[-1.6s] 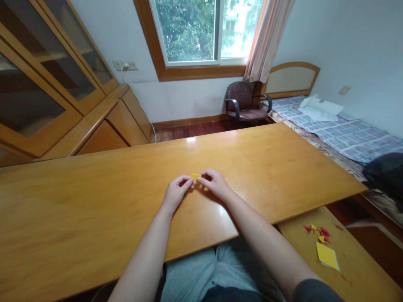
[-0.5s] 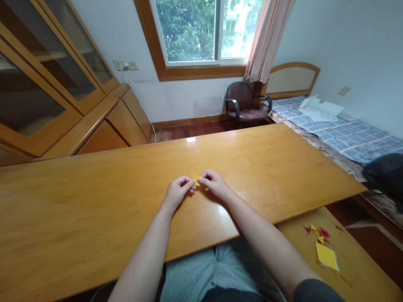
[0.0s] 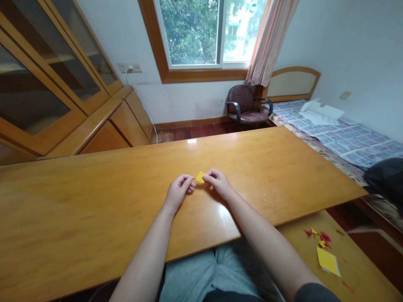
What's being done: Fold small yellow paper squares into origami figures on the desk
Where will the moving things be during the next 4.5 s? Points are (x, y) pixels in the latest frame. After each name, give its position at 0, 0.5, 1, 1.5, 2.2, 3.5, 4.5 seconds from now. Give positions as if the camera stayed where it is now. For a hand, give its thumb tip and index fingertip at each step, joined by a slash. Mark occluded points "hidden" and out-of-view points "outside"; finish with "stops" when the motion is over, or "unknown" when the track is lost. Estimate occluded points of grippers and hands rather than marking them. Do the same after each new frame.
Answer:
folded yellow origami paper: (200, 178) (196, 181) (196, 183) (197, 180) (199, 188) (197, 187) (195, 180)
right hand: (203, 177)/(207, 181) (199, 183)/(201, 186) (197, 184)/(200, 188) (197, 184)/(201, 188) (200, 182)/(200, 185) stops

